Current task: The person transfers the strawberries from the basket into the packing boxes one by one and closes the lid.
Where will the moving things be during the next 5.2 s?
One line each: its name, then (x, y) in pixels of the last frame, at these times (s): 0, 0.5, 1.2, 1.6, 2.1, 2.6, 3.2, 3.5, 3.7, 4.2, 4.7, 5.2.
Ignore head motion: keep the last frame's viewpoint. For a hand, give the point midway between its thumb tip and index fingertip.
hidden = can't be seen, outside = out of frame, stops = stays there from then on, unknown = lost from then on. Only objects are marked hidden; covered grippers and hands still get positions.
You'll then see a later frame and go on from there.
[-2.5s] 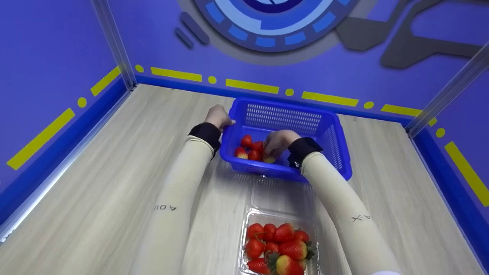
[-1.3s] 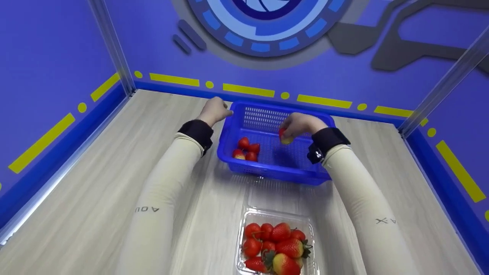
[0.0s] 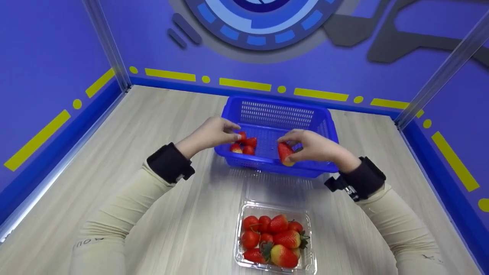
large red and yellow strawberry: (286, 154) (276, 183) (261, 216) (260, 219) (257, 222) (257, 224) (261, 226) stops
left hand: (243, 137) (238, 163) (241, 207) (243, 215) (244, 216) (245, 216) (236, 190) (233, 145) (231, 120) (226, 106) (225, 116) (229, 124)
right hand: (284, 156) (274, 184) (260, 219) (259, 222) (257, 225) (256, 227) (262, 201) (267, 156) (266, 135) (257, 126) (251, 134) (246, 138)

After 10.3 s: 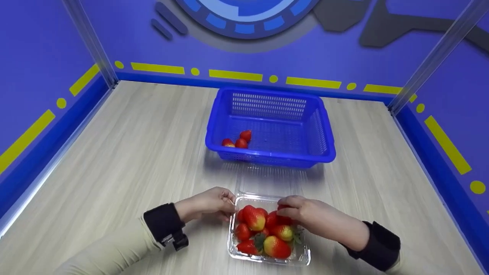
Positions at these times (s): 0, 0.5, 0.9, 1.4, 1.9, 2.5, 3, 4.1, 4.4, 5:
small red strawberry: (245, 136) (245, 136) (245, 136) (245, 136) (245, 136) (244, 135) (243, 135) (249, 133) (249, 129) (271, 116)
left hand: (239, 212) (229, 175) (217, 101) (218, 118) (221, 118) (220, 118) (221, 119) (220, 119) (222, 119) (218, 107)
right hand: (286, 219) (289, 192) (263, 115) (249, 128) (249, 131) (247, 136) (247, 139) (252, 133) (253, 130) (274, 118)

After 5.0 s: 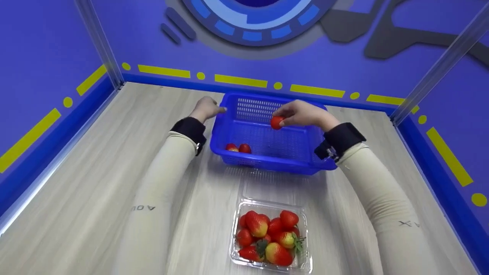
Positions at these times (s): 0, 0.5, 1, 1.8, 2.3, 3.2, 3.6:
small red strawberry: (277, 122) (293, 135) (296, 188) (277, 219) (274, 217) stops
left hand: (224, 112) (235, 115) (241, 178) (241, 219) (242, 222) (234, 197) (224, 113)
right hand: (279, 124) (295, 137) (297, 191) (277, 222) (275, 220) (283, 209) (290, 148)

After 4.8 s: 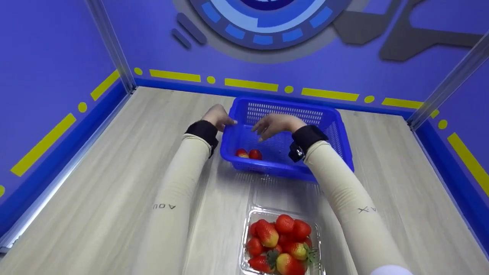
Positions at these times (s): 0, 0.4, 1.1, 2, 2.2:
small red strawberry: (255, 155) (255, 155) (255, 154) (265, 127) hidden
left hand: (236, 127) (236, 126) (236, 124) (235, 111) unknown
right hand: (258, 140) (252, 154) (258, 159) (267, 133) unknown

